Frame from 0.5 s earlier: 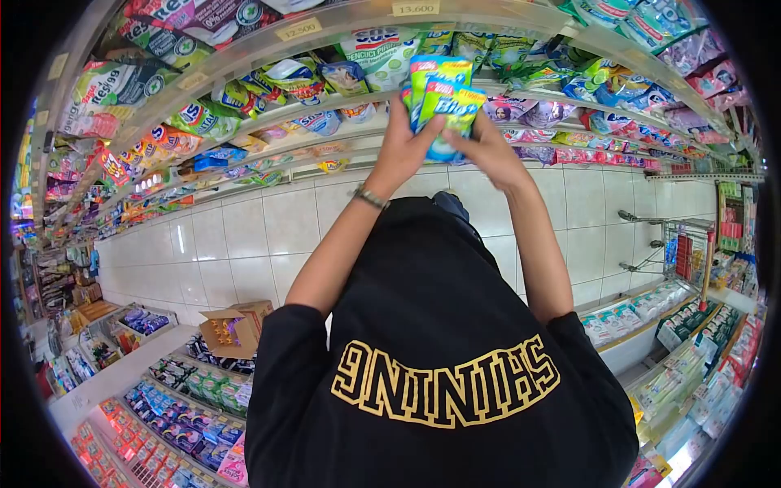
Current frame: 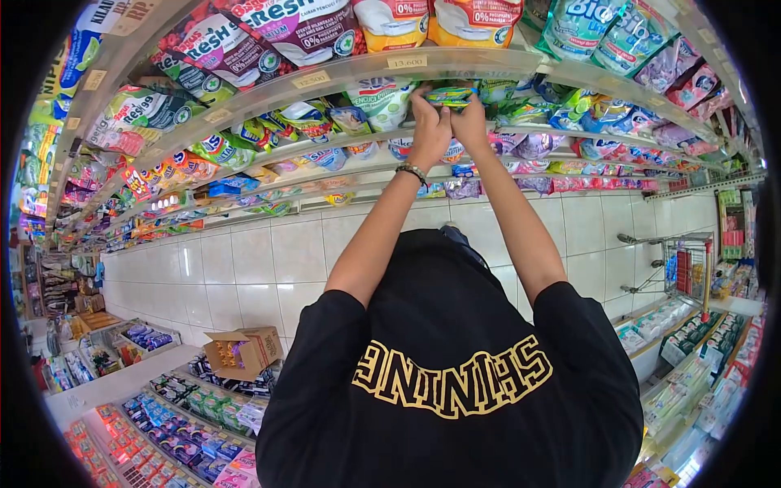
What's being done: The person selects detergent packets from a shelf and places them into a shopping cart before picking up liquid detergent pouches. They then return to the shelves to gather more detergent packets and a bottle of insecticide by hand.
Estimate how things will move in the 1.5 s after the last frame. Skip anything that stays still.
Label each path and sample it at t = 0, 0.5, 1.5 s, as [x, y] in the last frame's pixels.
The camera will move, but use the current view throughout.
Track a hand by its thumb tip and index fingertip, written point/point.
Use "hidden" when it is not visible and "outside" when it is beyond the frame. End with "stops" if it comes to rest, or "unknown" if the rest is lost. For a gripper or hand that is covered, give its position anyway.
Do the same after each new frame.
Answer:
bunch of green and blue detergent packets: [449, 96] [435, 95] [432, 102]
left hand: [444, 108]/[429, 90] [461, 140]/[420, 105] [347, 266]/[341, 252]
right hand: [441, 104]/[450, 86] [424, 108]/[449, 81] [426, 129]/[465, 99]

